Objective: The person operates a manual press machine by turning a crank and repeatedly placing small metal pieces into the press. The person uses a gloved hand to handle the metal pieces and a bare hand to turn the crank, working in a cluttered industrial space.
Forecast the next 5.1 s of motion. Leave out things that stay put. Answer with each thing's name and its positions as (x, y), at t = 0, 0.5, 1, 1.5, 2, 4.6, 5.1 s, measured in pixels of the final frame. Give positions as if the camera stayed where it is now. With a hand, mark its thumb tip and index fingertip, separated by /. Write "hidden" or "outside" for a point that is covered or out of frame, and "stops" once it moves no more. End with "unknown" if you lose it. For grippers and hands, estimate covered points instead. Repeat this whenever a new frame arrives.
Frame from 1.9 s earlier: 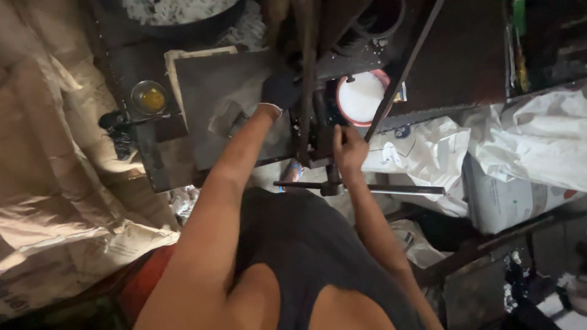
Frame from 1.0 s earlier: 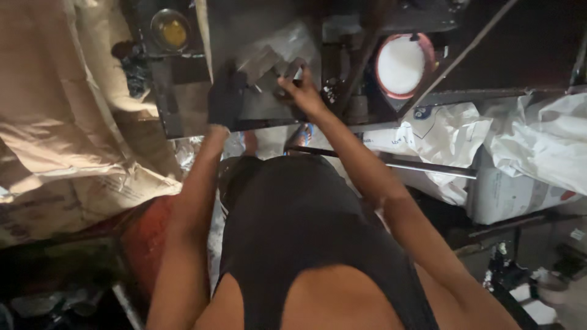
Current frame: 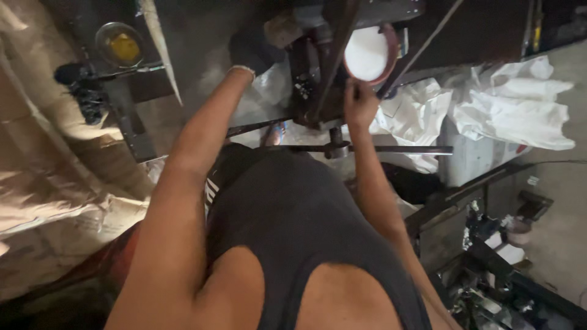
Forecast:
long metal crank bar: (337, 149) (337, 149) (337, 149) (335, 140) (334, 149) (382, 145) (382, 145)
thick metal mold block: (283, 29) (305, 3) hidden hidden hidden hidden hidden
left hand: (280, 52)/(271, 26) (303, 33)/(288, 16) (296, 40)/(293, 31) (241, 91)/(242, 87) (287, 139)/(283, 135) (346, 75)/(347, 84) (342, 71)/(344, 77)
right hand: (351, 79)/(353, 80) (348, 83)/(350, 90) (349, 83)/(351, 90) (360, 114)/(362, 111) (363, 140)/(352, 132) unknown

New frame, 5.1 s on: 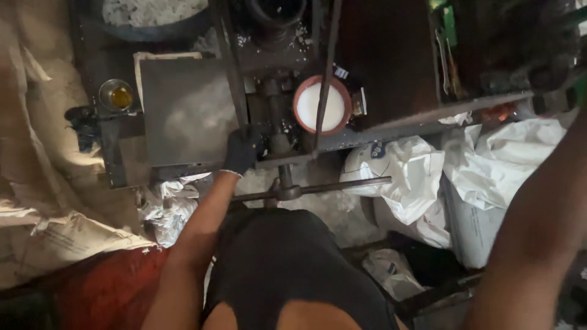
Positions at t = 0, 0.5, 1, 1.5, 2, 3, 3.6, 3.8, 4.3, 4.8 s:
long metal crank bar: (287, 192) (296, 186) (299, 191) (304, 196) (299, 195) stops
thick metal mold block: hidden hidden hidden hidden hidden hidden (229, 90) (191, 106) (184, 113) (187, 108)
thin metal mold plate: hidden hidden hidden hidden hidden hidden hidden (209, 117) (205, 128) (217, 137)
left hand: (260, 127)/(268, 133) (245, 193)/(240, 190) (238, 204)/(233, 204) (248, 192)/(245, 191) (234, 171)/(239, 169) (266, 84)/(256, 65) (229, 105)/(218, 84) (202, 123)/(182, 103) (174, 147)/(172, 137) (210, 161)/(205, 139)

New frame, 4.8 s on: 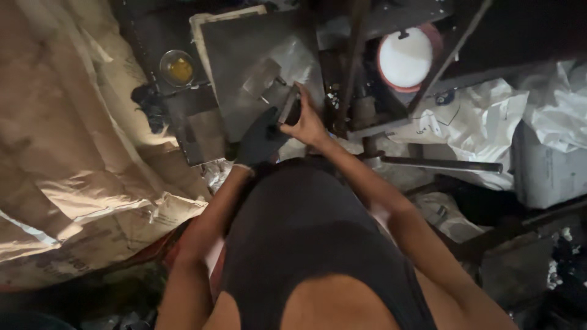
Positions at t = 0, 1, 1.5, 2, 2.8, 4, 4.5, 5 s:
thick metal mold block: (262, 78) (262, 78) (268, 95) (283, 103) (306, 103) (262, 98) (258, 89) (246, 96)
thin metal mold plate: (290, 105) hidden hidden (293, 98) hidden (251, 82) (239, 80) (232, 85)
translucent molded plastic piece: hidden hidden hidden hidden hidden (271, 103) (291, 94) hidden
left hand: (284, 133)/(275, 109) (310, 42)/(307, 35) (276, 120)/(257, 67) (271, 82)/(279, 82) (307, 113)/(303, 76) (247, 79)/(244, 73) (234, 102)/(228, 90) (257, 114)/(235, 84)
right hand: (280, 124)/(299, 80) (378, 88)/(380, 86) (380, 92)/(383, 91) (384, 92)/(387, 91) (375, 94)/(378, 95) (272, 103)/(271, 106) (300, 104)/(296, 105) (256, 72)/(232, 48)

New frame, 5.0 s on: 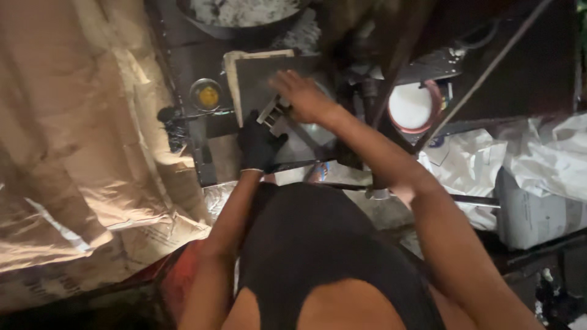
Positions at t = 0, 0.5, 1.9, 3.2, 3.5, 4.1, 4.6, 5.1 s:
long metal crank bar: (379, 192) (379, 192) (379, 192) (379, 192) (379, 192) (379, 192) (386, 179) (374, 188)
thick metal mold block: (280, 121) (276, 123) (287, 117) (342, 78) (357, 67) hidden hidden hidden
thin metal mold plate: (268, 110) (271, 117) (316, 124) (350, 86) hidden hidden hidden hidden
left hand: (285, 138)/(271, 109) (284, 135)/(269, 118) (317, 139)/(308, 126) (338, 93)/(333, 69) (353, 82)/(341, 57) (362, 89)/(352, 75) (299, 126)/(299, 121) (327, 175)/(329, 170)
right hand: (290, 101)/(273, 78) (287, 110)/(279, 104) (351, 146)/(349, 134) (398, 126)/(402, 126) (396, 129)/(400, 128) (392, 131)/(395, 130) (418, 173)/(424, 168) (376, 166)/(370, 172)

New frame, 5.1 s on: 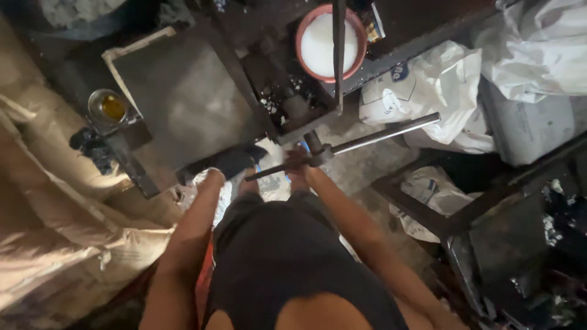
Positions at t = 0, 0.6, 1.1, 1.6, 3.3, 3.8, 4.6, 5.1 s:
long metal crank bar: (320, 157) (314, 156) (317, 151) (327, 165) (327, 165) (327, 165) (312, 153) (302, 153)
left hand: (258, 161)/(262, 154) (268, 185)/(264, 183) (263, 130)/(256, 113) (275, 102)/(283, 102) (267, 98)/(273, 105) (266, 149)/(257, 142) (265, 174)/(259, 177) (277, 164)/(272, 161)
right hand: (311, 135)/(310, 142) (451, 95)/(428, 109) (428, 83)/(426, 94) outside unknown

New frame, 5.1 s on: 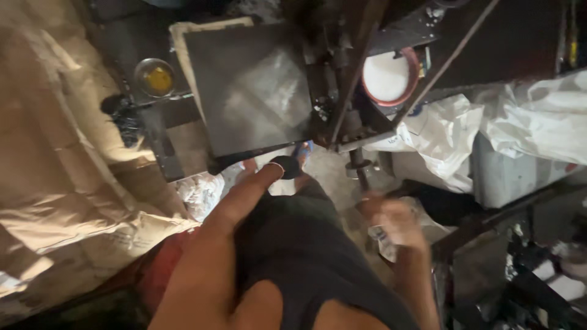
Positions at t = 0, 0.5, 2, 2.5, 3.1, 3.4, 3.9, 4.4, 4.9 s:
thick metal mold block: hidden hidden (269, 86) (255, 104) (253, 98) (253, 98) (253, 98) (262, 112) (277, 118)
thin metal mold plate: hidden hidden (279, 95) (268, 116) (282, 122) (296, 91) (293, 98) (290, 105) (287, 112)
left hand: (304, 171)/(296, 167) (266, 125)/(271, 126) (271, 100)/(249, 80) (225, 134)/(220, 124) (277, 143)/(265, 123) (297, 97)/(283, 81) (285, 63)/(281, 53) (271, 138)/(247, 84) (283, 125)/(276, 93)
right hand: (385, 215)/(372, 218) (261, 177)/(264, 175) (377, 85)/(376, 79) (252, 131)/(282, 86) (278, 142)/(292, 108) (361, 116)/(363, 113) (370, 107)/(372, 104) stops

